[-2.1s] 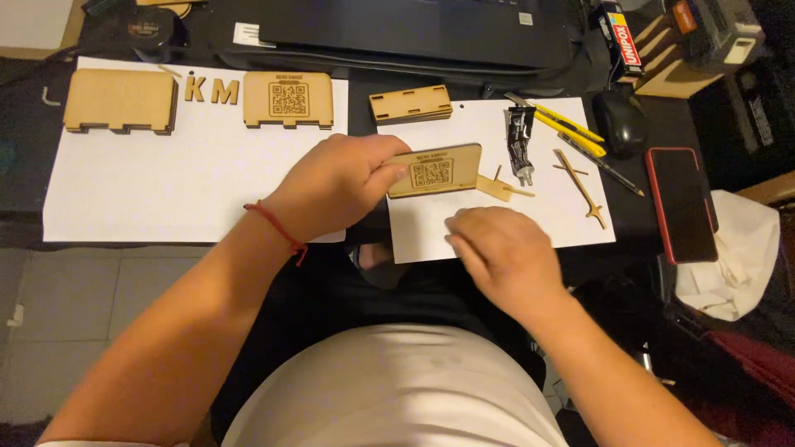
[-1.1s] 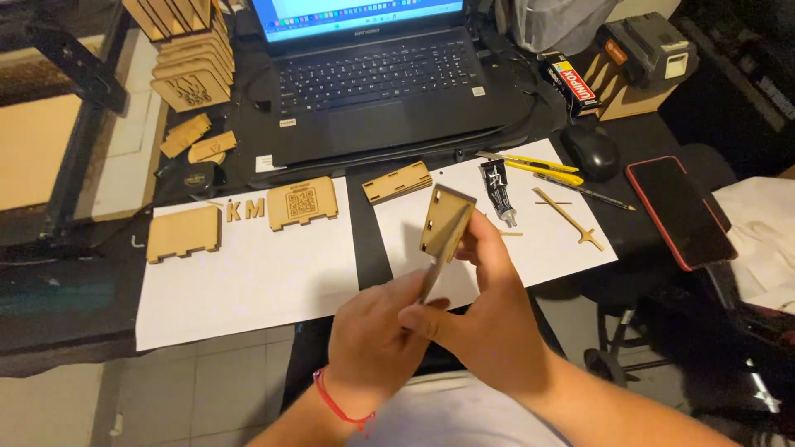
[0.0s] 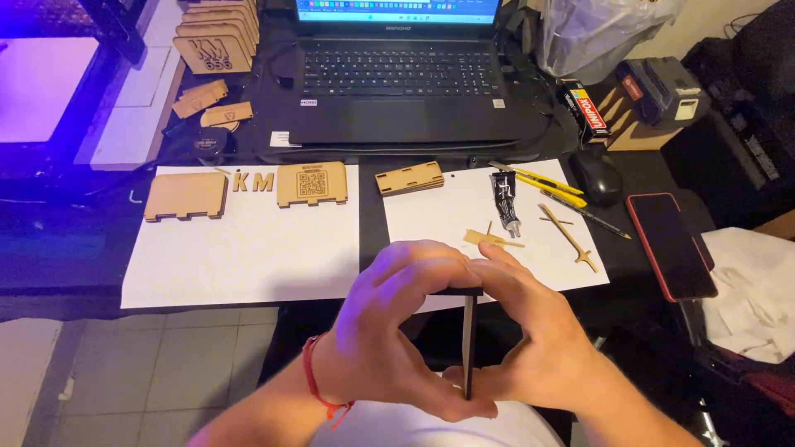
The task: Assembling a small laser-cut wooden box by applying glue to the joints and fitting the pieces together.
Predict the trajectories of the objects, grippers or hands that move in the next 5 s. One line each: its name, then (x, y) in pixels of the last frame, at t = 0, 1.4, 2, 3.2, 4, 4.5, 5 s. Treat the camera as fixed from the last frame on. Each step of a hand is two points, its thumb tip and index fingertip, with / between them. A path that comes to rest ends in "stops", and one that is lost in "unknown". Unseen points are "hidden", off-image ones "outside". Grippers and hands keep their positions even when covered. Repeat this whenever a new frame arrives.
wooden QR-code panel with slotted base: (467, 325) (453, 290) (468, 290) (489, 299) (477, 285) (493, 318) (502, 307)
left hand: (491, 405)/(471, 277) (442, 335)/(462, 317) (440, 274)/(441, 259) (461, 285)/(458, 276) (450, 363)/(433, 232) (460, 386)/(460, 264) (478, 368)/(472, 257)
right hand: (453, 376)/(462, 268) (485, 321)/(492, 285) (478, 297)/(477, 278) (492, 294)/(493, 296) (472, 331)/(506, 239) (514, 407)/(538, 257) (525, 376)/(535, 253)

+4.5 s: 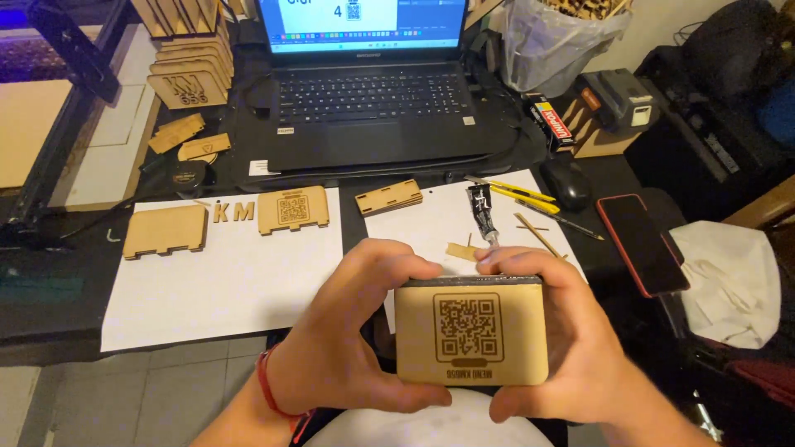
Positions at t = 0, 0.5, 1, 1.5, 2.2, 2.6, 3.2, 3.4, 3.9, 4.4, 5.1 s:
wooden QR-code panel with slotted base: (471, 330) (478, 318) (475, 311) (469, 305) (425, 260) (412, 241) (407, 235) (406, 229) (405, 229) (402, 225) (407, 230)
left hand: (445, 400)/(435, 280) (460, 380)/(446, 273) (459, 373)/(444, 268) (455, 365)/(443, 265) (411, 246)/(418, 261) (395, 240)/(396, 220) (389, 235)/(395, 228) (385, 235)/(392, 216) (417, 289)/(398, 253) (391, 271)/(399, 243) (373, 253)/(382, 247)
right hand: (498, 416)/(509, 268) (504, 384)/(507, 264) (501, 371)/(503, 264) (495, 362)/(498, 260) (456, 257)/(439, 243) (427, 230)/(420, 221) (426, 233)/(426, 226) (424, 237)/(420, 214) (427, 272)/(415, 249) (436, 263)/(417, 249) (503, 311)/(477, 294)

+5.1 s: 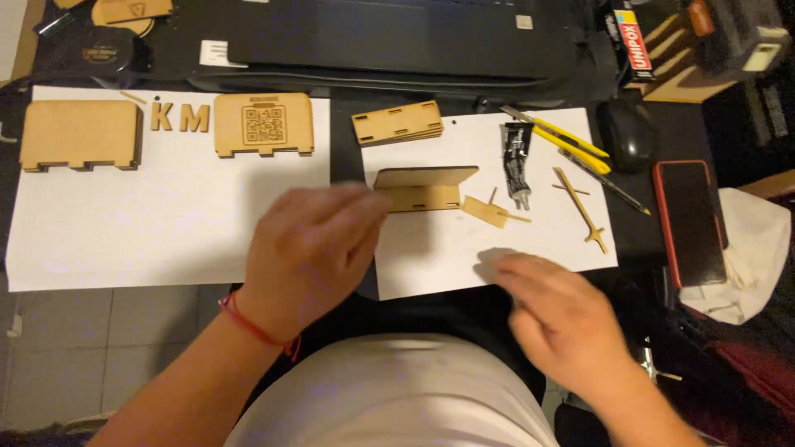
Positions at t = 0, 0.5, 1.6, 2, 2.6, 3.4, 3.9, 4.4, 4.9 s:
wooden QR-code panel with slotted base: (422, 187) (421, 167) (518, 178) (534, 165) (420, 255) (415, 250) (453, 246) (485, 247) (504, 243)
cross-shaped wooden stick: (580, 210) (580, 210) (580, 210) (580, 210) (580, 210) (581, 204) (626, 201) (661, 240) (669, 213)
left hand: (372, 213)/(385, 208) (393, 145)/(399, 131) (492, 250)/(481, 168) (383, 222)/(380, 203) (412, 286)/(413, 269) (410, 243)/(415, 231) (443, 237)/(453, 223) (488, 217)/(505, 217) (494, 222)/(507, 219)
right hand: (524, 301)/(496, 277) (461, 289)/(458, 268) (551, 187)/(555, 202) (553, 171)/(558, 165) (451, 260)/(436, 264) (579, 216)/(584, 204) (626, 203)/(619, 198) (653, 246)/(647, 226) (646, 212)/(647, 198)

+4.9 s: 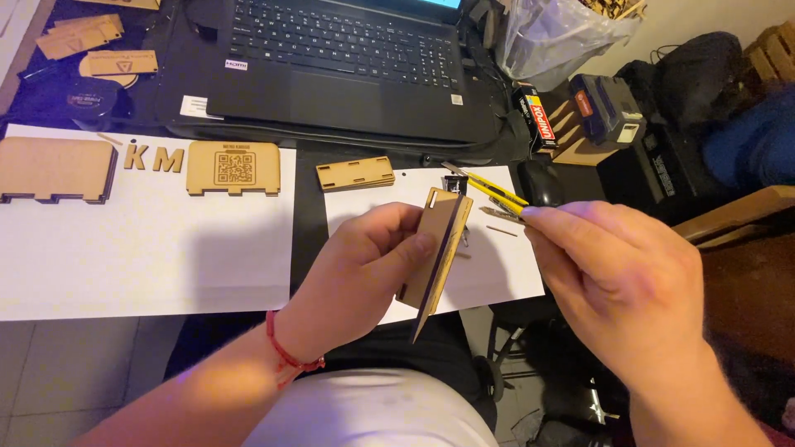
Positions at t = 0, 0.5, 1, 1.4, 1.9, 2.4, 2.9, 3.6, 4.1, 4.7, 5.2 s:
wooden QR-code panel with slotted base: (437, 258) (441, 259) (438, 261) (442, 262) (437, 261) (431, 261) (439, 267) (442, 273) (434, 264) (437, 260) (454, 261)
cross-shaped wooden stick: (547, 228) (539, 226) (530, 246) (540, 230) (522, 258) (573, 217) (527, 218) (506, 208) (574, 197) (571, 252) (540, 226)
left hand: (428, 240)/(440, 239) (428, 242)/(442, 244) (428, 241)/(442, 243) (430, 242)/(447, 239) (427, 240)/(445, 238) (424, 246)/(441, 244) (428, 251)/(441, 249) (430, 262)/(447, 268) (423, 255)/(440, 259) (432, 251)/(451, 253) (441, 251)/(459, 252)
right hand: (532, 228)/(530, 217) (522, 219)/(519, 212) (515, 251)/(504, 231) (527, 228)/(517, 214) (520, 262)/(491, 253) (581, 207)/(589, 197) (516, 219)/(542, 210) (496, 212)/(527, 204) (557, 190)/(595, 184) (563, 244)/(593, 238) (520, 212)/(552, 230)

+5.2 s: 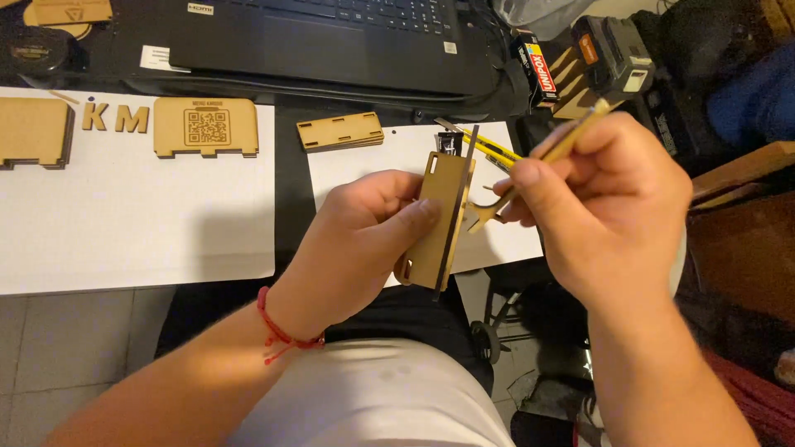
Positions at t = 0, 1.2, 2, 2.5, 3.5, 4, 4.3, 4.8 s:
wooden QR-code panel with slotted base: (445, 217) (452, 221) (449, 202) (430, 197) (479, 244) (471, 240) (472, 236) (473, 234)
cross-shaped wooden stick: (540, 164) (494, 211) (487, 265) (694, 273) (649, 272) (589, 304) (614, 274) (603, 293)
left hand: (430, 206)/(450, 208) (436, 207)/(454, 204) (434, 192)/(454, 184) (430, 210)/(448, 202) (466, 222)/(485, 197) (454, 220)/(473, 197) (453, 214)/(473, 191) (459, 212)/(479, 191)
right hand: (517, 158)/(553, 176) (476, 187)/(511, 202) (473, 246)/(505, 256) (726, 238)/(698, 227) (670, 260)/(691, 268) (596, 292)/(629, 306) (616, 260)/(659, 276) (608, 284)/(646, 294)

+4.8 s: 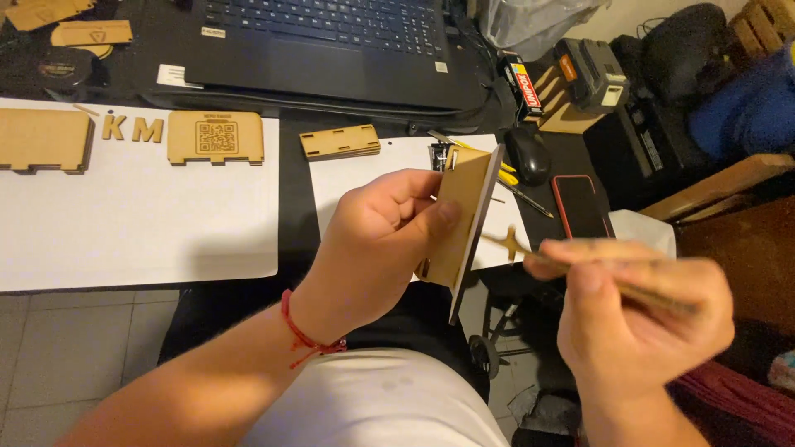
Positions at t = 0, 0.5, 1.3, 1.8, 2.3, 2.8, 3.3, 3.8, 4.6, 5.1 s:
wooden QR-code panel with slotted base: (466, 227) (465, 225) (474, 242) (472, 243) (478, 266) (448, 269) (480, 317) (482, 292) (446, 289) (384, 258)
cross-shaped wooden stick: (581, 273) (576, 329) (500, 390) (513, 350) (558, 302) (659, 207) (584, 212) (576, 242) (560, 292) (455, 289)
left hand: (452, 207)/(471, 190) (451, 206)/(464, 193) (456, 226)/(473, 215) (453, 226)/(474, 215) (468, 248)/(481, 249) (453, 246)/(462, 245) (444, 293)/(463, 242) (426, 267)/(443, 229) (420, 252)/(433, 242) (348, 312)/(332, 246)
right hand: (585, 264)/(618, 272) (566, 324)/(597, 325) (520, 425)/(505, 397) (505, 401)/(515, 387) (537, 319)/(564, 322) (647, 205)/(656, 197) (561, 220)/(547, 213) (524, 259)/(531, 269) (507, 275)/(508, 266) (417, 284)/(415, 286)

